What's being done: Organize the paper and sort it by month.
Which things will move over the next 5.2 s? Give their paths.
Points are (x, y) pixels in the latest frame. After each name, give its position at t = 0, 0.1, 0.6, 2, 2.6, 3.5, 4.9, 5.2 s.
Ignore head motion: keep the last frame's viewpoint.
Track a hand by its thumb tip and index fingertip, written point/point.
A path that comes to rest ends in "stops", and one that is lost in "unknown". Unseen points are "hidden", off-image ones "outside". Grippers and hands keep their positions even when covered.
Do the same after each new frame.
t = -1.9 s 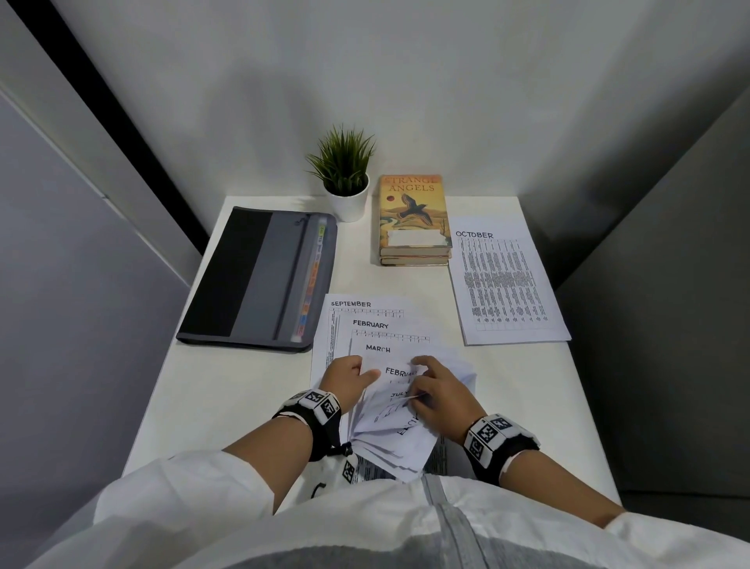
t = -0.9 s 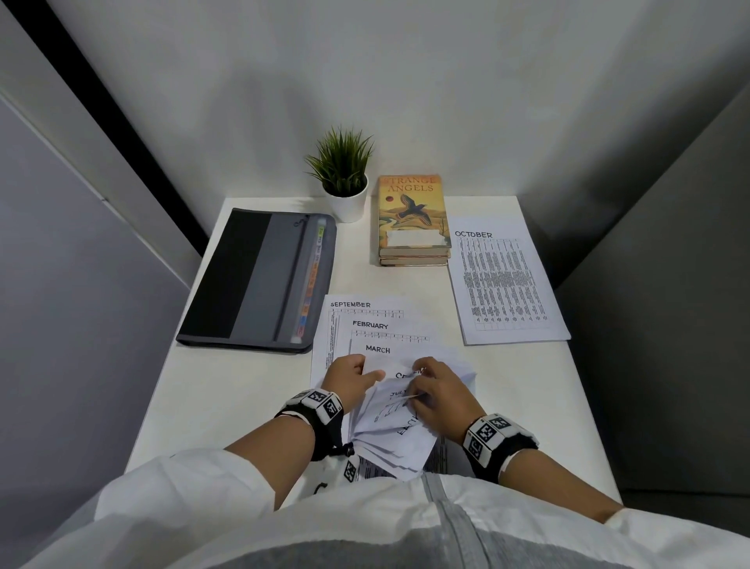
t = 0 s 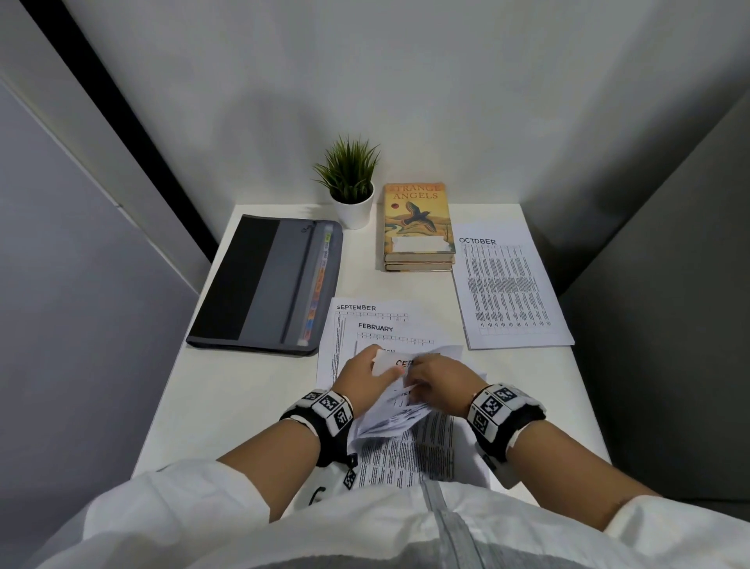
September printed sheets: (370, 313) (370, 313) (370, 309) (385, 319) (407, 253) (408, 266) (514, 294) (512, 299)
left hand: (399, 363)/(388, 355) (399, 367)/(391, 359) (378, 311)/(373, 343) (394, 270)/(392, 275) (350, 205)/(341, 196) (356, 262)/(338, 243) (383, 354)/(394, 347) (383, 360)/(388, 359)
right hand: (412, 394)/(406, 388) (413, 383)/(411, 380) (416, 362)/(409, 363) (410, 296)/(410, 293) (465, 181)/(535, 131) (443, 274)/(443, 263) (528, 349)/(534, 354) (532, 352)/(546, 371)

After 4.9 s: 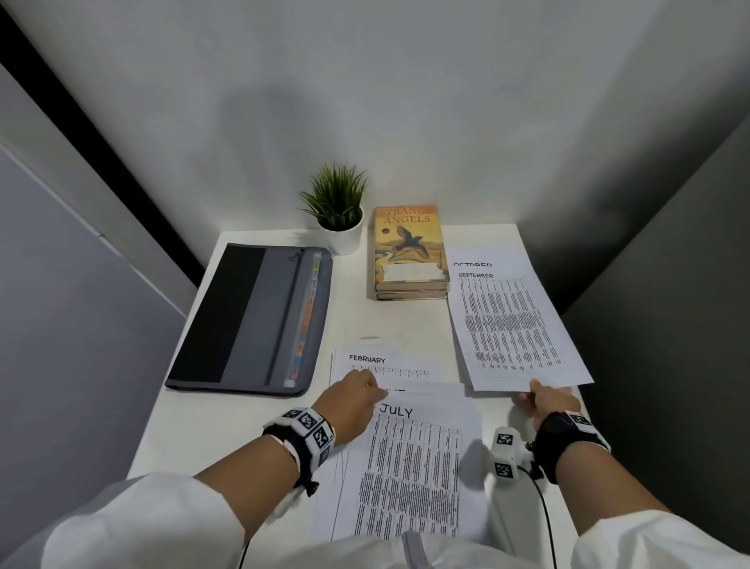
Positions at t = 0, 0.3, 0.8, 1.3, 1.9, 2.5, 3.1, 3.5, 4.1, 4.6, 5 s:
left hand: (374, 396)/(387, 386) (375, 403)/(380, 401) (375, 407)/(374, 419) (373, 419)/(374, 422) (375, 407)/(378, 409) (373, 409)/(369, 409) (364, 399)/(370, 402) (366, 401)/(350, 408) (373, 406)/(355, 415) (374, 404)/(350, 415) (375, 404)/(370, 408)
right hand: (530, 383)/(536, 389) (534, 387)/(550, 406) (399, 411)/(413, 432) (409, 419)/(413, 427) (412, 415)/(407, 404) (412, 427)/(409, 423) (409, 436)/(406, 431) (410, 439)/(408, 436) (413, 441)/(410, 439) stops

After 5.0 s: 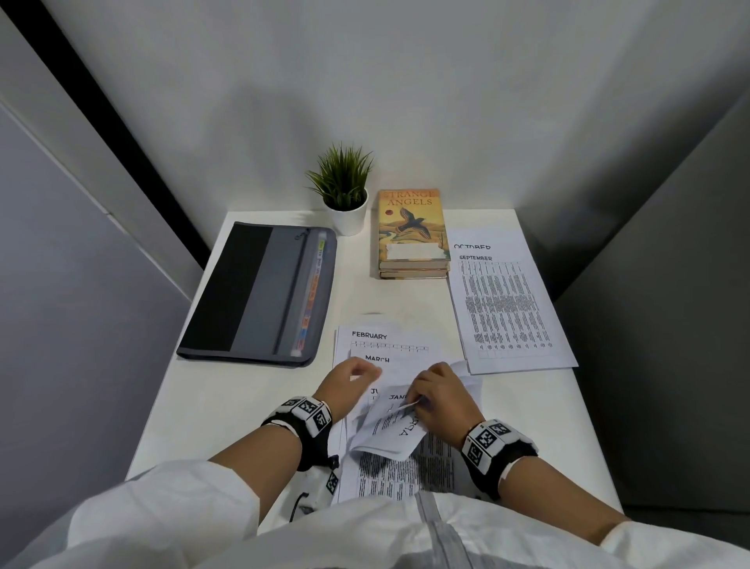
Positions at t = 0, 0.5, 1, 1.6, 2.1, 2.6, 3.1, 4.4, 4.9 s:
left hand: (378, 371)/(373, 375) (367, 366)/(361, 362) (374, 383)/(369, 374) (368, 369)/(355, 380) (368, 371)/(363, 380) (382, 385)/(377, 355) (394, 370)/(384, 369) (371, 373)/(366, 376) (371, 375)/(367, 372)
right hand: (413, 408)/(408, 406) (413, 400)/(405, 401) (407, 408)/(407, 406) (407, 413)/(407, 409) (409, 413)/(408, 407) (407, 406)/(406, 401) (406, 399)/(394, 392) (407, 400)/(408, 395) (406, 398)/(405, 390)

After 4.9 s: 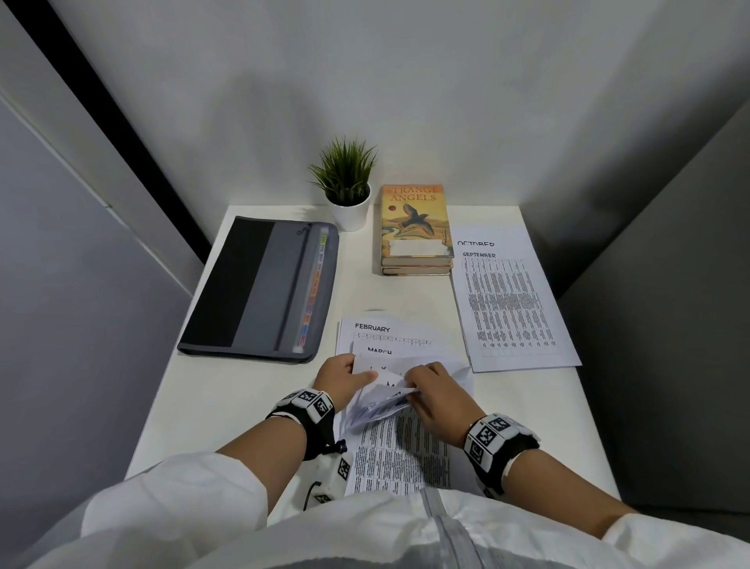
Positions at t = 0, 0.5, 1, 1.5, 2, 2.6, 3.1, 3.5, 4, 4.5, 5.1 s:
August printed sheets: hidden hidden hidden hidden hidden hidden (391, 375) (398, 369) (406, 361) (396, 369) (397, 292)
left hand: (373, 372)/(370, 369) (377, 372)/(369, 372) (378, 378)/(365, 381) (373, 366)/(373, 382) (367, 375)/(351, 376) (371, 369)/(349, 377) (369, 371)/(347, 379) (376, 383)/(378, 354) (377, 355)/(376, 355) (382, 355)/(379, 362) (372, 270)/(361, 260)
right hand: (408, 396)/(407, 388) (406, 394)/(405, 388) (406, 392)/(407, 389) (407, 393)/(408, 388) (410, 386)/(413, 385) (410, 394)/(409, 395) (411, 397)/(408, 396) (408, 392)/(408, 394) (411, 384)/(409, 385) (414, 359)/(411, 361) (402, 250)/(406, 251)

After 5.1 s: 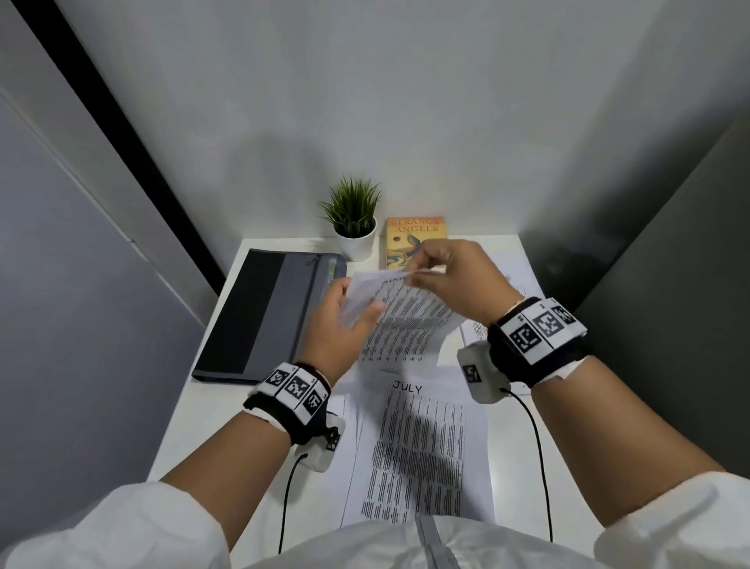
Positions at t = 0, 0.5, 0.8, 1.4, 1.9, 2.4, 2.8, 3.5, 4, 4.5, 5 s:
August printed sheets: (402, 317) (434, 268) (428, 298) (425, 265) (542, 331) (527, 339) (522, 341) stops
left hand: (379, 297)/(368, 288) (385, 253)/(370, 234) (386, 294)/(380, 285) (376, 273)/(371, 273) (392, 429)/(395, 370) (386, 437)/(382, 376) (375, 393)/(381, 391) (367, 397)/(369, 391) (379, 411)/(376, 414) (374, 387)/(366, 396) (391, 406)/(387, 404)
right hand: (406, 279)/(410, 279) (467, 263)/(470, 251) (460, 304)/(459, 290) (454, 333)/(454, 341) (560, 389)/(559, 396) (545, 397)/(547, 398) (523, 386)/(536, 390) (422, 420)/(421, 411) (427, 421)/(425, 425) (439, 422)/(425, 425) (440, 425)/(426, 424)

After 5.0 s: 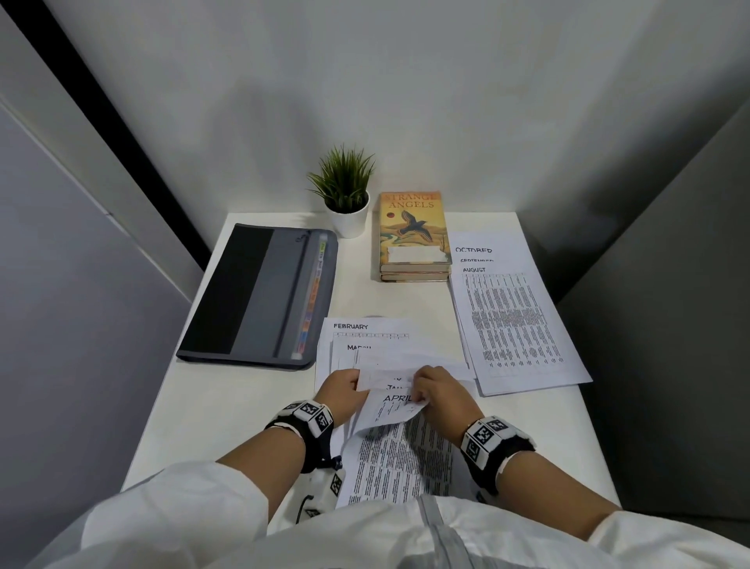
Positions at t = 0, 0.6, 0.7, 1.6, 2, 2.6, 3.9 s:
right hand: (431, 406)/(418, 406) (424, 411)/(413, 410) (424, 410)/(412, 409) (419, 416)/(413, 415) (421, 421)/(413, 416) (422, 414)/(415, 412) (411, 380)/(410, 363)

